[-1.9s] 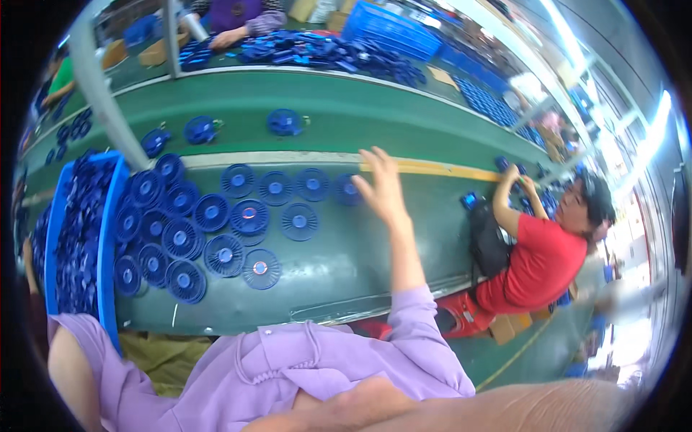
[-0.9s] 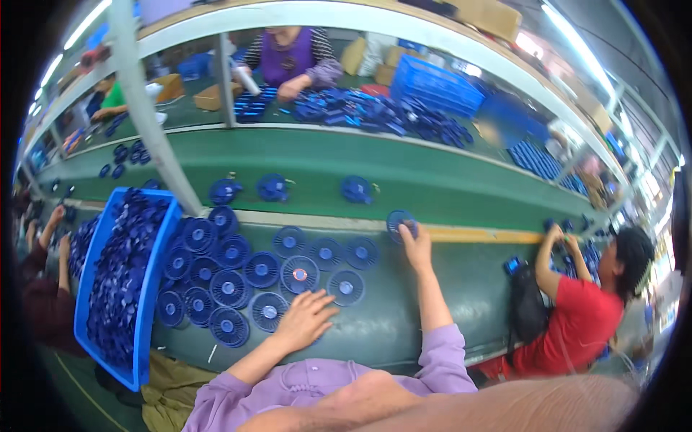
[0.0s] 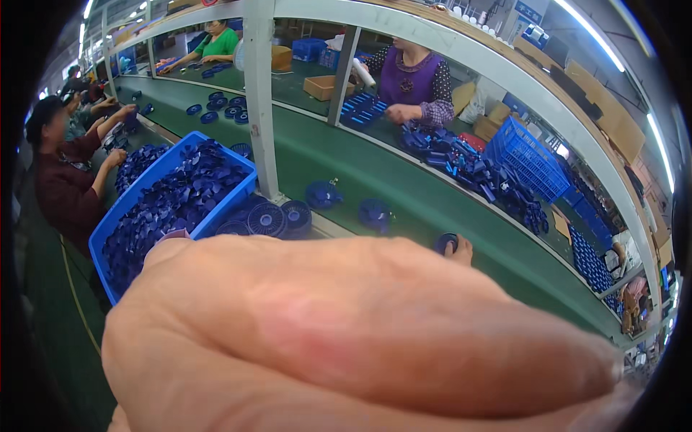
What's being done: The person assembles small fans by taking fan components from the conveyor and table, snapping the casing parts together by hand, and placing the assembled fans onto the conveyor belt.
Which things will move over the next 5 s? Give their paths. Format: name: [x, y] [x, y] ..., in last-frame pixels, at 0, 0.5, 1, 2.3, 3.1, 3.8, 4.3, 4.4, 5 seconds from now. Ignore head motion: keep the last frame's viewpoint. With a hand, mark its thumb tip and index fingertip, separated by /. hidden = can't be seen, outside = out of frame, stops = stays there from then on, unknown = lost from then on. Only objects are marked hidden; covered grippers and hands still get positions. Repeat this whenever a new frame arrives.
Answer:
blue round fan grille: [448, 244] [449, 254] [377, 287] [434, 273] [504, 304] stops
blue round fan grille: [416, 308] [416, 308] [416, 308] [416, 308] [421, 301] [413, 288] [365, 298] stops
blue fan body with wired board: hidden hidden [370, 276] [426, 267] [503, 305] stops
blue fan body with wired board: [374, 214] [374, 214] [374, 214] [374, 214] [432, 260] [383, 298] [351, 313] [353, 318] [361, 312]
left hand: [155, 344]/[465, 269] [145, 394]/[388, 377] [357, 250]/[382, 257] [398, 285]/[396, 257] [423, 245]/[425, 236] [386, 257]/[393, 258] [355, 266]/[365, 265] [358, 273]/[368, 271] [363, 279]/[370, 273]
right hand: [446, 244]/[456, 235] [441, 256]/[460, 245] [370, 295]/[386, 256] [425, 263]/[433, 249] [405, 312]/[418, 284] [415, 282]/[425, 263] [363, 310]/[381, 267] [367, 313]/[382, 267] [362, 318]/[381, 270]

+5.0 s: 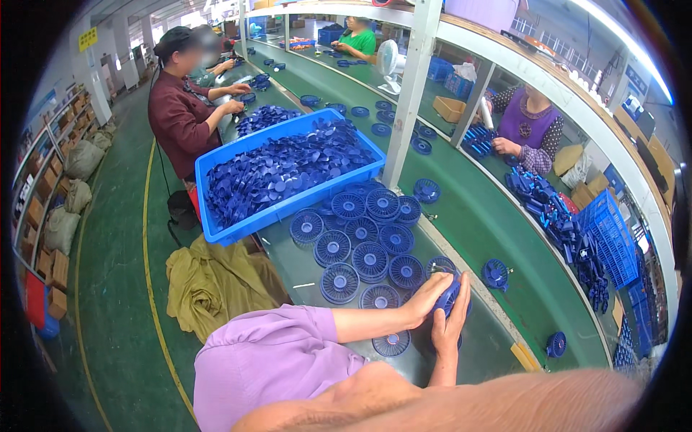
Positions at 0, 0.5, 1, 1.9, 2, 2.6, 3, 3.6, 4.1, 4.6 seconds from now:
blue round fan grille: [449, 295] [464, 296] [505, 293] [544, 377] [544, 377] [544, 377] [544, 377] [544, 377] [543, 373] [564, 345]
blue round fan grille: [444, 340] [444, 340] [444, 340] [444, 339] [439, 344] [455, 294] [457, 296] [474, 288] [539, 310] [539, 310]
blue fan body with wired board: [446, 295] [461, 295] [505, 293] [544, 378] [544, 378] [544, 378] [544, 378] [544, 378] [543, 373] [563, 347]
blue fan body with wired board: [495, 274] [495, 274] [498, 280] [501, 286] [498, 280] [455, 292] [457, 295] [474, 287] [538, 312] [538, 312]
left hand: [447, 280]/[453, 278] [462, 295]/[466, 276] [490, 293]/[492, 277] [494, 271]/[494, 262] [488, 268]/[489, 260] [450, 266]/[462, 280] [442, 266]/[450, 272] [460, 277]/[465, 270] [420, 353]/[434, 348] [423, 357]/[435, 351]
right hand: [436, 310]/[465, 277] [455, 317]/[476, 280] [502, 299]/[518, 292] [430, 343]/[452, 318] [437, 340]/[452, 322] [433, 298]/[449, 296] [437, 297]/[468, 281] [466, 289]/[484, 276] [530, 367]/[552, 364] [501, 326]/[516, 311]

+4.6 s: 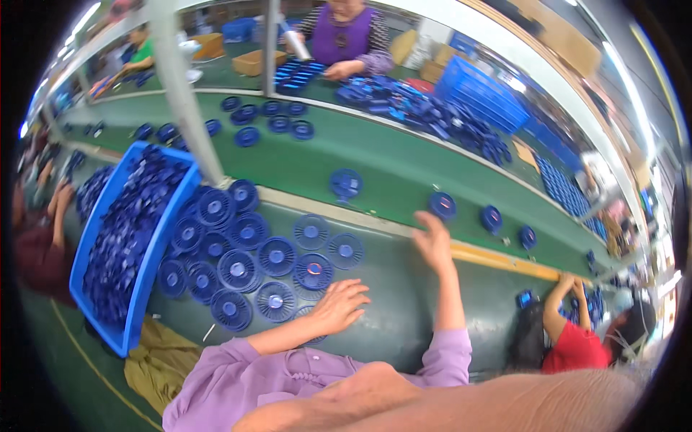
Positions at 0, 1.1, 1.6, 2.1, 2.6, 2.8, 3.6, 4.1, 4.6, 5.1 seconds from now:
blue round fan grille: [345, 251] [372, 182] [385, 185] [398, 193] [398, 194] [399, 201] [338, 243] [364, 240] [340, 238] [345, 240]
blue fan body with wired board: [346, 184] [346, 184] [346, 184] [367, 207] [367, 207] [370, 214] [336, 253] [366, 242] [339, 238] [341, 239]
left hand: [358, 313]/[365, 301] [374, 314]/[377, 305] [373, 315]/[376, 306] [373, 314]/[376, 304] [372, 310]/[376, 301] [374, 309]/[378, 301] [313, 210]/[339, 213] [341, 245]/[323, 202] [292, 195]/[315, 200] [293, 210]/[303, 197]
right hand: [412, 237]/[418, 215] [380, 176]/[383, 165] [401, 180]/[400, 172] [404, 190]/[409, 182] [391, 200]/[405, 181] [395, 206]/[408, 185] [318, 260]/[330, 216] [346, 226]/[331, 195] [301, 265]/[311, 218] [308, 246]/[321, 203]

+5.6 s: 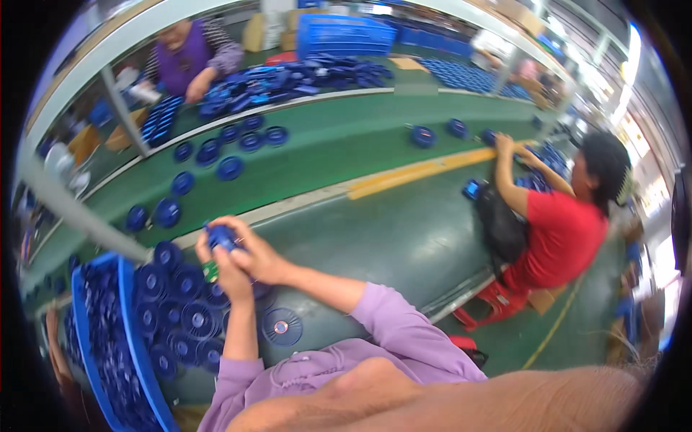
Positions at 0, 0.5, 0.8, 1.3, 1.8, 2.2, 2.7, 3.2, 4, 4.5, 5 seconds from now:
blue round fan grille: [222, 238] [316, 169] [295, 165] stops
blue fan body with wired board: [220, 240] [318, 171] [296, 167] stops
blue round fan grille: [183, 151] [183, 151] [183, 151] [183, 151] [183, 151] [183, 151] [183, 151] [183, 151] [277, 121] [272, 151] [273, 175]
blue round fan grille: [253, 121] [253, 121] [253, 121] [276, 115] [284, 133] [292, 216] [291, 232] [291, 232] [291, 232] [291, 232] hidden
blue round fan grille: [251, 140] [251, 140] [251, 140] [251, 140] [275, 157] [220, 223] [220, 223] [220, 223] [220, 223] [220, 223] hidden
blue round fan grille: [209, 150] [209, 150] [209, 150] [209, 150] [209, 150] [209, 150] [227, 158] [242, 164] [260, 207] [260, 207] hidden
left hand: [214, 248]/[209, 232] [293, 282]/[285, 263] [291, 279]/[285, 264] [306, 278]/[298, 263] [304, 279]/[297, 265] [290, 285]/[288, 268] [297, 288]/[295, 272] [291, 283]/[289, 269] [293, 286]/[293, 271] [296, 282]/[294, 265] [309, 271]/[297, 258]
right hand: [229, 255]/[217, 220] [321, 180]/[332, 156] [297, 179]/[297, 158] [280, 123]/[278, 108] [291, 138]/[297, 133] [283, 197]/[284, 198] [226, 150]/[224, 127] [267, 168]/[270, 158] [283, 131]/[286, 113] [284, 155]/[285, 141] [291, 175]/[285, 162]

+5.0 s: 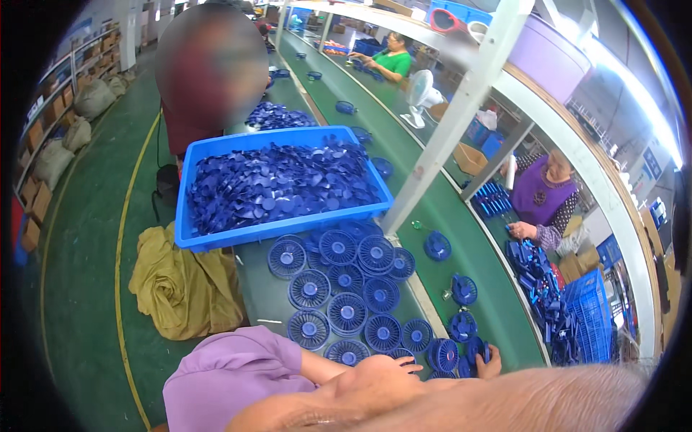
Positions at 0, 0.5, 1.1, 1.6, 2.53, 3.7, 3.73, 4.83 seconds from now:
blue fan body with wired board: [463, 289] [463, 289] [463, 289] [463, 289] [481, 327] hidden hidden hidden
blue fan body with wired board: [437, 246] [437, 246] [437, 246] [437, 246] [437, 246] [463, 303] [466, 309] [444, 354]
blue round fan grille: [483, 352] [504, 403] [496, 390] [489, 376] [439, 383] [436, 380] [438, 382] [448, 357]
blue round fan grille: [474, 349] hidden hidden [471, 375] [417, 383] [421, 384] [421, 384] hidden
left hand: [399, 402]/[407, 388] [444, 371]/[462, 381] outside [381, 348]/[436, 332] [470, 340]/[471, 334] [458, 299]/[453, 295] [458, 300]/[454, 297] [453, 328]/[464, 340]
right hand: [475, 357]/[486, 348] [495, 401]/[511, 399] [497, 410]/[512, 408] [481, 369]/[494, 365] [427, 391]/[447, 376] [427, 389]/[447, 375] [428, 390]/[447, 376] [449, 362]/[469, 344]

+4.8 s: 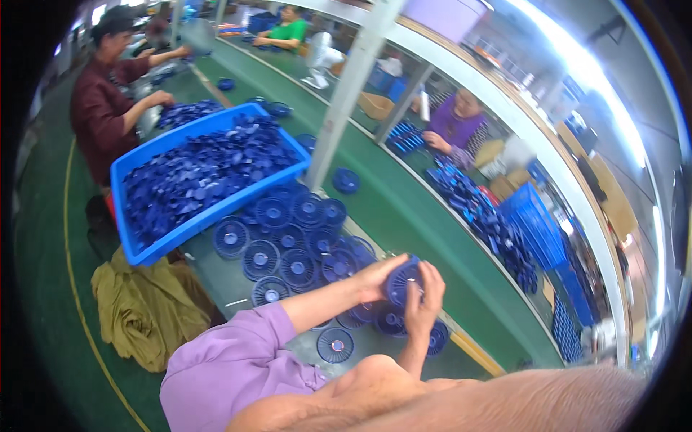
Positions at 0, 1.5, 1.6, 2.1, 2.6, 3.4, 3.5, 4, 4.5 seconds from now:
blue fan body with wired board: [401, 281] [502, 323] stops
blue fan body with wired board: [346, 180] [362, 199] [365, 201] [370, 219] [386, 247] [395, 273] [395, 271] [397, 268] [398, 263]
blue round fan grille: [407, 284] [504, 322] stops
blue round fan grille: hidden [392, 283] [393, 285] [391, 283] [388, 282] [395, 276] [395, 274] [398, 272] [400, 267]
left hand: [401, 255]/[414, 263] [358, 199]/[350, 188] [358, 202]/[349, 192] [364, 201]/[363, 196] [380, 232]/[388, 233] [387, 249]/[395, 254] [386, 250]/[393, 253] [387, 246]/[396, 245] [392, 252]/[395, 239]
right hand: [408, 284]/[420, 264] [381, 291]/[399, 272] [383, 290]/[399, 273] [377, 290]/[397, 272] [377, 290]/[398, 271] [378, 285]/[410, 260] [381, 285]/[409, 260] [382, 286]/[412, 259] [399, 289]/[417, 257]

